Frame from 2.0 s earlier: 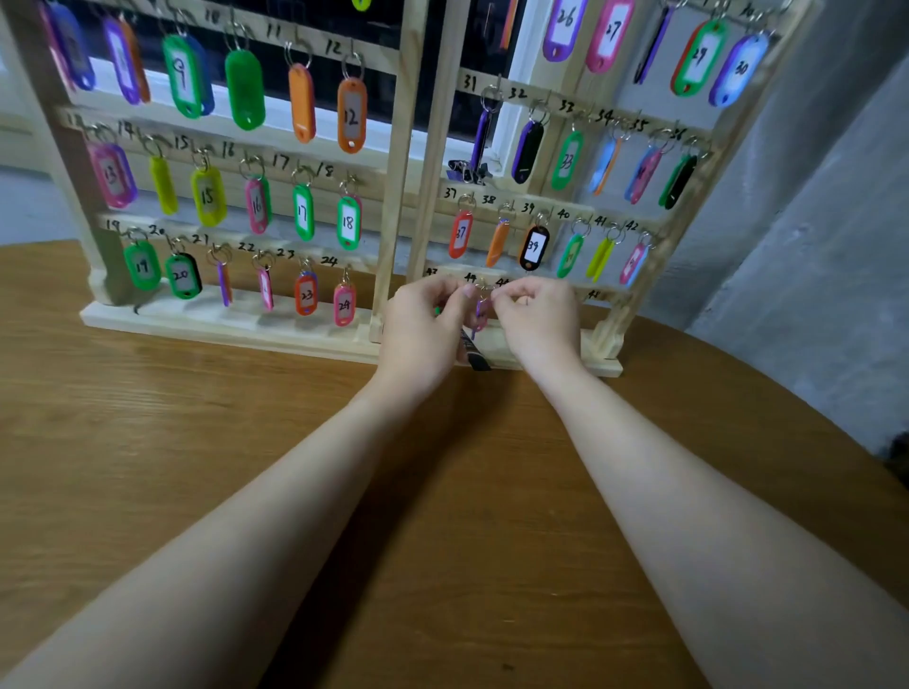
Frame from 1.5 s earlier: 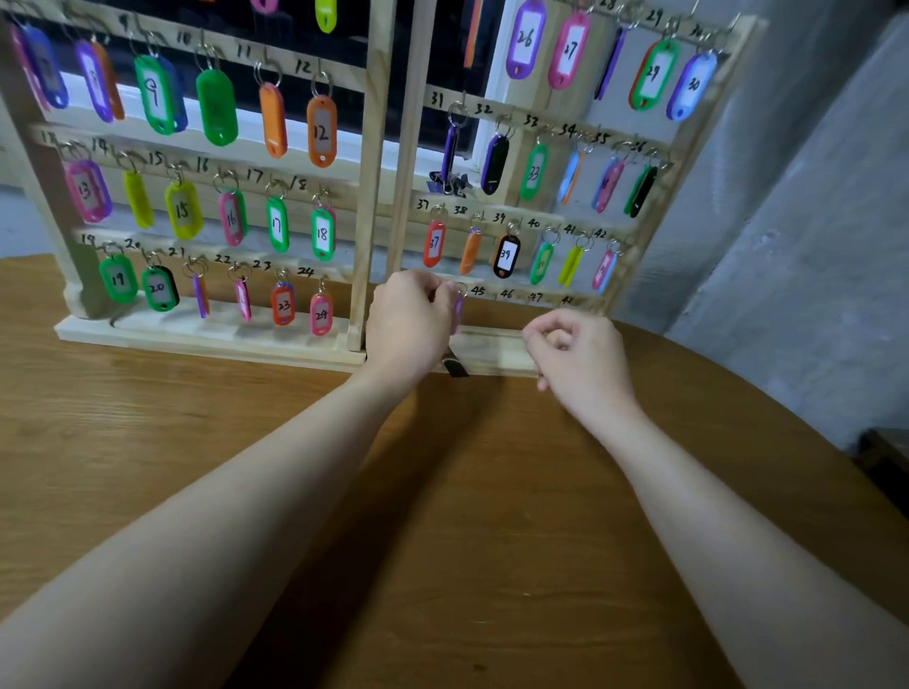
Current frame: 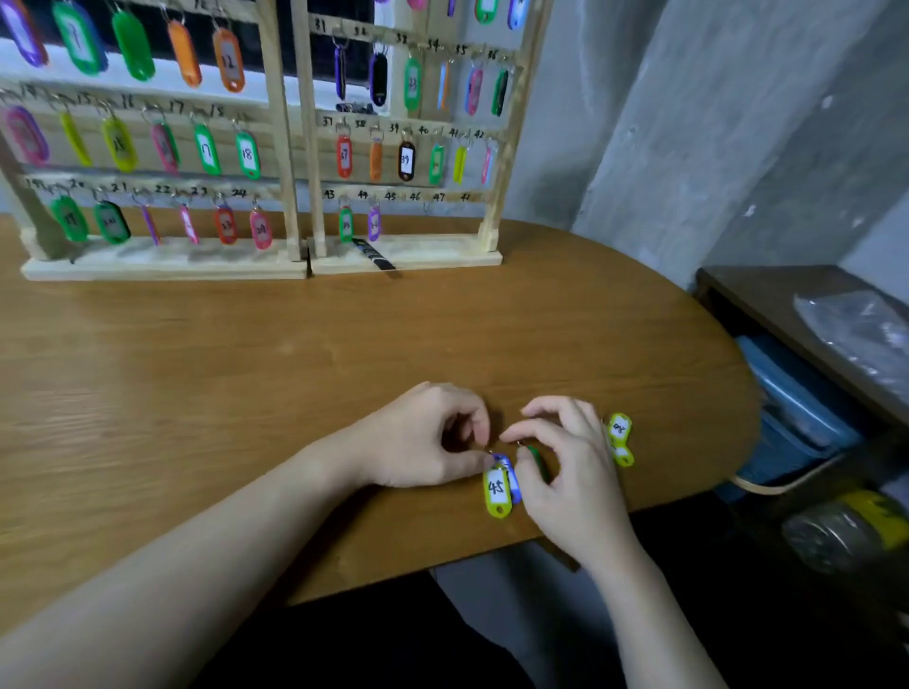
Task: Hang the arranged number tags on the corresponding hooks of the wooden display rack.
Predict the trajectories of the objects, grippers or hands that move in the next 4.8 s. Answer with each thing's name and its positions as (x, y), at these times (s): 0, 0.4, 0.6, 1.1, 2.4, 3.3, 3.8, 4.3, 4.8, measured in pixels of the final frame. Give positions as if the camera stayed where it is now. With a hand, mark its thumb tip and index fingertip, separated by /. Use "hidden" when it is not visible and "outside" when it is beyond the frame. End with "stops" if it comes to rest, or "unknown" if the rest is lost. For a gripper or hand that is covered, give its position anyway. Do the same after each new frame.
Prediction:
blue number tag 45: (510, 477) (505, 467) (494, 476) (473, 434) (468, 416) (390, 223) (403, 205) (399, 225) (398, 220)
yellow number tag 45: (497, 490) (497, 490) (497, 490) (456, 461) (469, 458) (441, 257) (425, 216) (404, 216) (403, 220)
left hand: (495, 460)/(487, 444) (491, 453)/(489, 450) (485, 434)/(481, 439) (472, 401)/(467, 408) (460, 381)/(457, 387) (382, 196)/(385, 213) (394, 186)/(397, 198) (392, 198)/(393, 211) (387, 197)/(391, 200)
right hand: (526, 453)/(508, 445) (512, 465)/(506, 457) (497, 461)/(503, 459) (465, 470)/(471, 447) (498, 443)/(498, 452) (458, 239)/(449, 245) (435, 202)/(425, 207) (418, 193)/(408, 201) (426, 220)/(415, 231)

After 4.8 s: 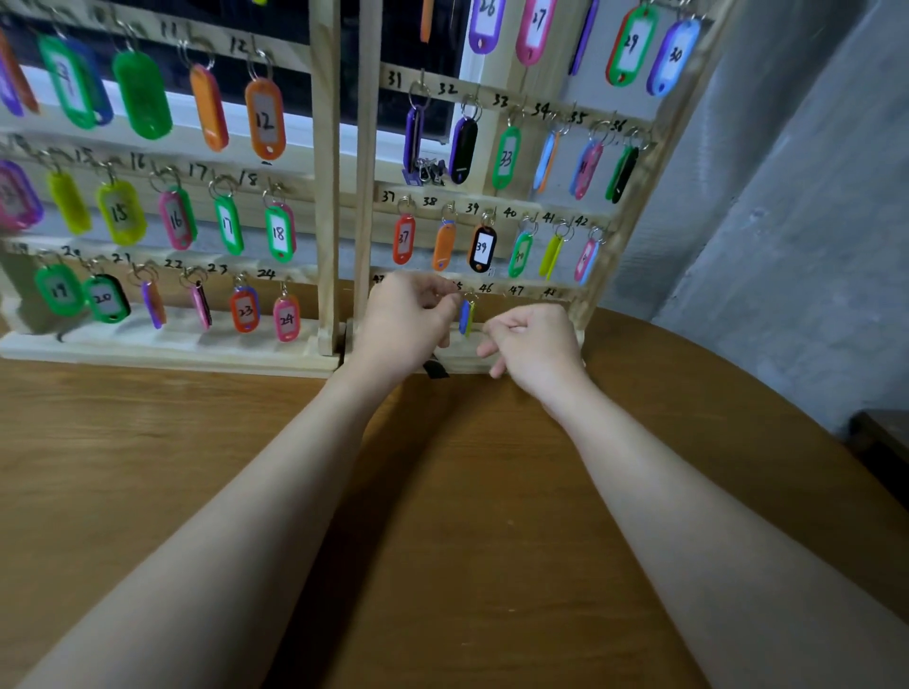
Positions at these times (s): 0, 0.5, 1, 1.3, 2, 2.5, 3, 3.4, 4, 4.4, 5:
green number tag 46: outside outside outside outside outside (578, 678) (492, 382) (508, 329) (500, 326) stops
orange number tag 46: outside outside outside outside outside outside (554, 474) (524, 370) (509, 325) (515, 312) (503, 326)
left hand: (452, 292)/(456, 293) (518, 457)/(532, 460) outside outside outside (561, 625)/(564, 635) (490, 343)/(490, 355) (502, 287)/(504, 320) (494, 296)/(497, 312) (491, 298)/(495, 312) (489, 311)/(488, 325)
right hand: (497, 321)/(482, 336) (628, 496)/(614, 503) outside outside outside outside (576, 438)/(562, 444) (542, 342)/(529, 354) (522, 295)/(510, 307) (533, 284)/(515, 296) (528, 315)/(517, 331)

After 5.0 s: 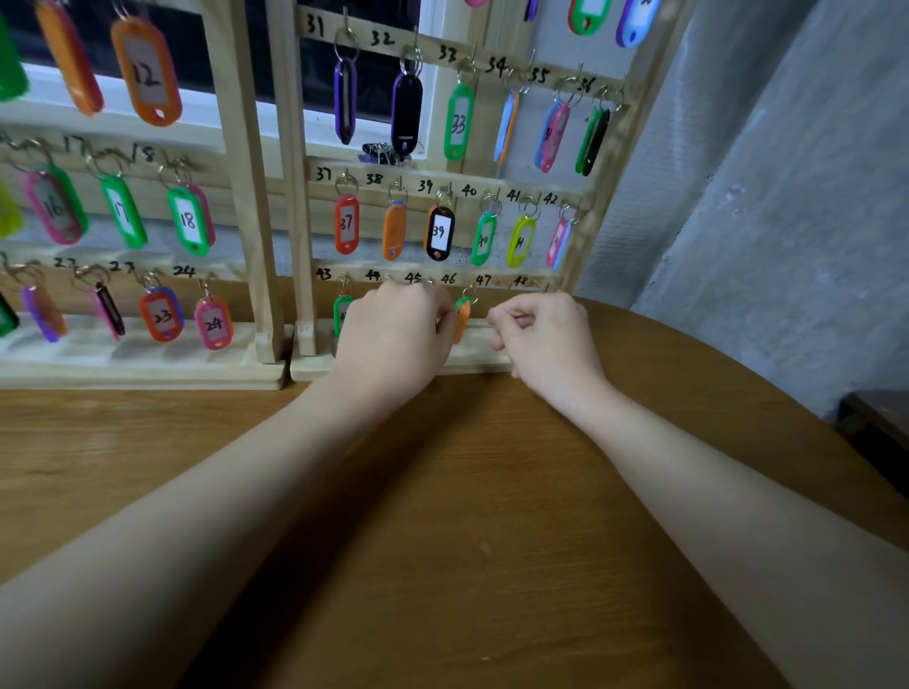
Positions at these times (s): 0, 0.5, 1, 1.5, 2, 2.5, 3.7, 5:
purple number tag 47: outside outside outside outside outside outside (487, 321) (514, 324)
yellow number tag 47: outside outside outside outside outside outside (511, 298) hidden
left hand: (452, 304)/(452, 320) (500, 482)/(488, 485) outside outside outside outside (475, 285)/(484, 300) (492, 280)/(492, 310)
right hand: (497, 308)/(485, 326) (610, 502)/(593, 527) outside outside outside outside (530, 282)/(518, 281) (558, 325)/(546, 332)

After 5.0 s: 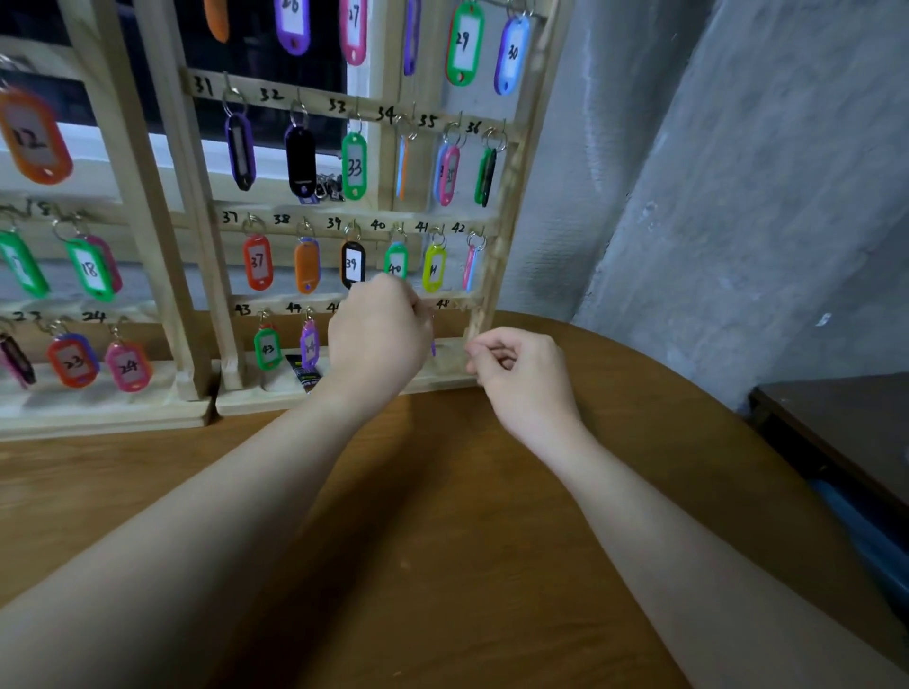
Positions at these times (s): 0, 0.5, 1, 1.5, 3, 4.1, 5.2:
yellow number tag 48: outside outside outside outside (676, 674) (460, 331) (456, 332)
yellow number tag 48: outside outside outside outside (517, 612) (445, 337) (450, 337)
left hand: (410, 306)/(409, 334) (468, 418)/(461, 423) outside outside (495, 574)/(500, 582) (427, 300)/(439, 328) (447, 292)/(454, 328)
right hand: (474, 345)/(460, 352) (608, 442)/(594, 451) outside outside (714, 652)/(695, 659) (475, 313)/(467, 325) (488, 340)/(480, 351)

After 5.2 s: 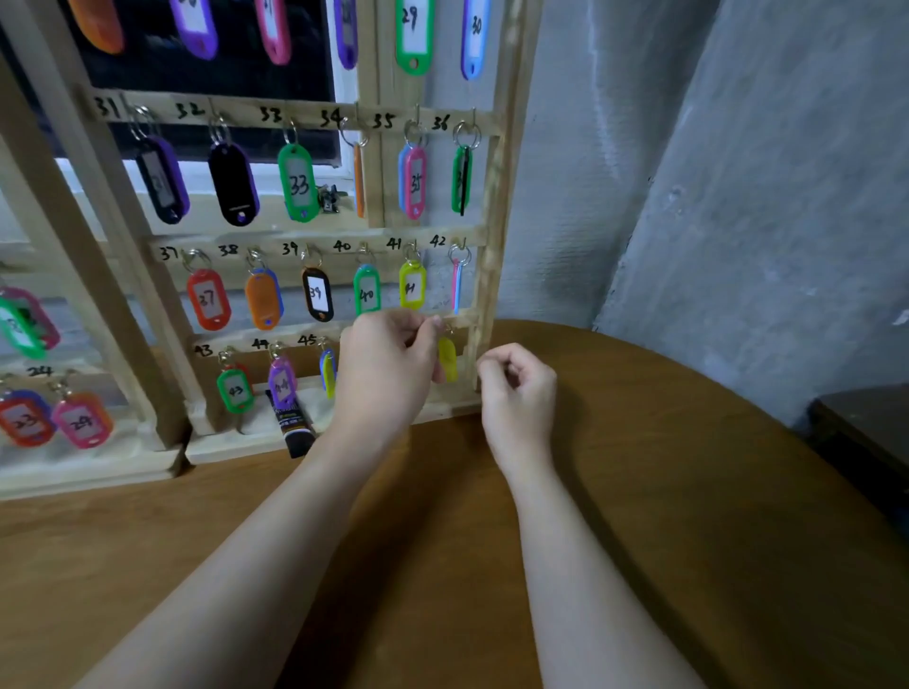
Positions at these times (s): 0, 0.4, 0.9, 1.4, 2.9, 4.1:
black marker pen: (291, 425) (291, 425) (291, 425) (291, 425) (291, 426) (779, 598)
left hand: (432, 314)/(442, 354) (440, 312)/(453, 341) (435, 309)/(452, 328) (440, 319)/(441, 340) (219, 550)/(234, 455) (246, 543)/(246, 472)
right hand: (485, 364)/(476, 377) (474, 366)/(470, 382) (472, 366)/(466, 384) (471, 369)/(467, 386) (293, 454)/(302, 430) (814, 665)/(813, 604)

